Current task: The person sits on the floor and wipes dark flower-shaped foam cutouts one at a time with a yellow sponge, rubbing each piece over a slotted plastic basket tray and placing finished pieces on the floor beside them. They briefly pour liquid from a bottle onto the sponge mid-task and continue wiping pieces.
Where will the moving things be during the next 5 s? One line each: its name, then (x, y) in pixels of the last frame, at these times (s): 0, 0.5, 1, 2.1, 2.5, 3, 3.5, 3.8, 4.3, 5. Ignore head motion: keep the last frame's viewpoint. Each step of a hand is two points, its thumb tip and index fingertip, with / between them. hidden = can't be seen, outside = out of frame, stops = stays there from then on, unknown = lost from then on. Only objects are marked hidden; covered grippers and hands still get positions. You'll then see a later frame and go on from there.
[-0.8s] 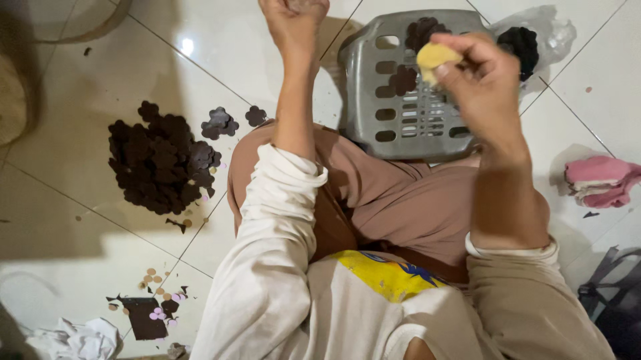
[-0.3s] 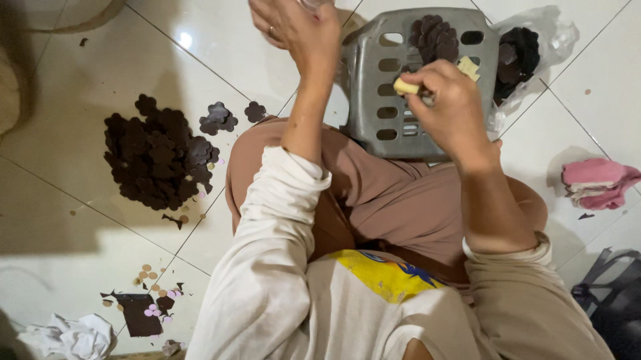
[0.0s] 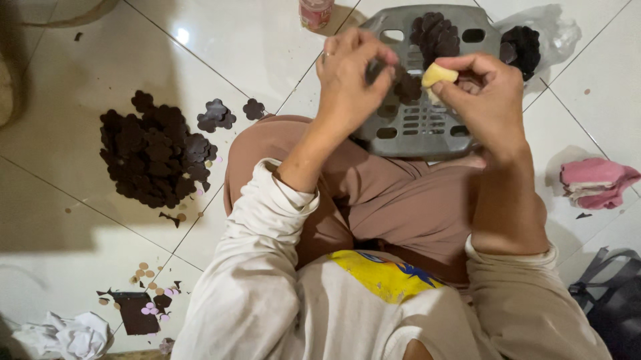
yellow sponge: (438, 76) (411, 93) (429, 99) (430, 86) (440, 72) (411, 78) (433, 72) (433, 80) (461, 69) (463, 61)
left hand: (389, 70)/(388, 60) (395, 86)/(396, 78) (398, 89)/(398, 69) (401, 97)/(408, 80) (402, 95)/(413, 60) (403, 92)/(412, 51) (398, 95)/(411, 67) (399, 97)/(403, 86) (409, 112)/(404, 85) (416, 87)/(408, 81)
right hand: (433, 86)/(435, 67) (407, 99)/(408, 84) (428, 101)/(424, 90) (428, 92)/(428, 78) (429, 80)/(429, 68) (415, 76)/(416, 65) (432, 77)/(430, 65) (431, 89)/(433, 76) (462, 73)/(466, 58) (460, 67)/(469, 49)

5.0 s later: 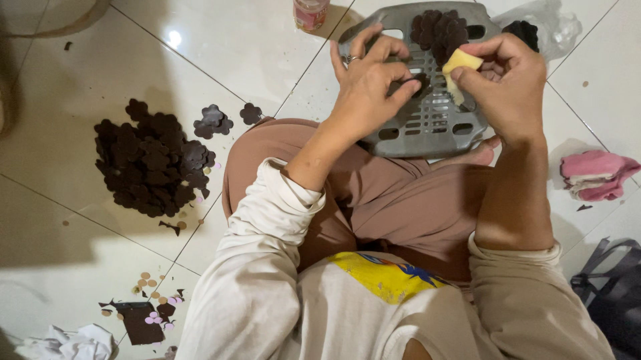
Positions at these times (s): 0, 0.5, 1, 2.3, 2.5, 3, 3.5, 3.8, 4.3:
yellow sponge: (460, 65) (445, 70) (416, 83) (415, 98) (440, 90) (447, 90) (460, 77) (420, 76) (425, 79)
dark brown foam flower cutout: (417, 84) (409, 80) (401, 87) (401, 91) (411, 90) (415, 84) (417, 78) (400, 70) (406, 72)
left hand: (415, 91)/(406, 86) (407, 95)/(410, 73) (397, 91)/(406, 72) (392, 101)/(405, 84) (395, 103)/(404, 84) (405, 98)/(401, 84) (410, 92)/(399, 82) (404, 74)/(401, 64) (405, 77)/(419, 64)
right hand: (457, 70)/(465, 53) (442, 74)/(449, 58) (415, 88)/(417, 76) (419, 102)/(417, 92) (434, 93)/(436, 82) (440, 91)/(443, 81) (457, 81)/(458, 70) (418, 82)/(423, 70) (424, 85)/(426, 74)

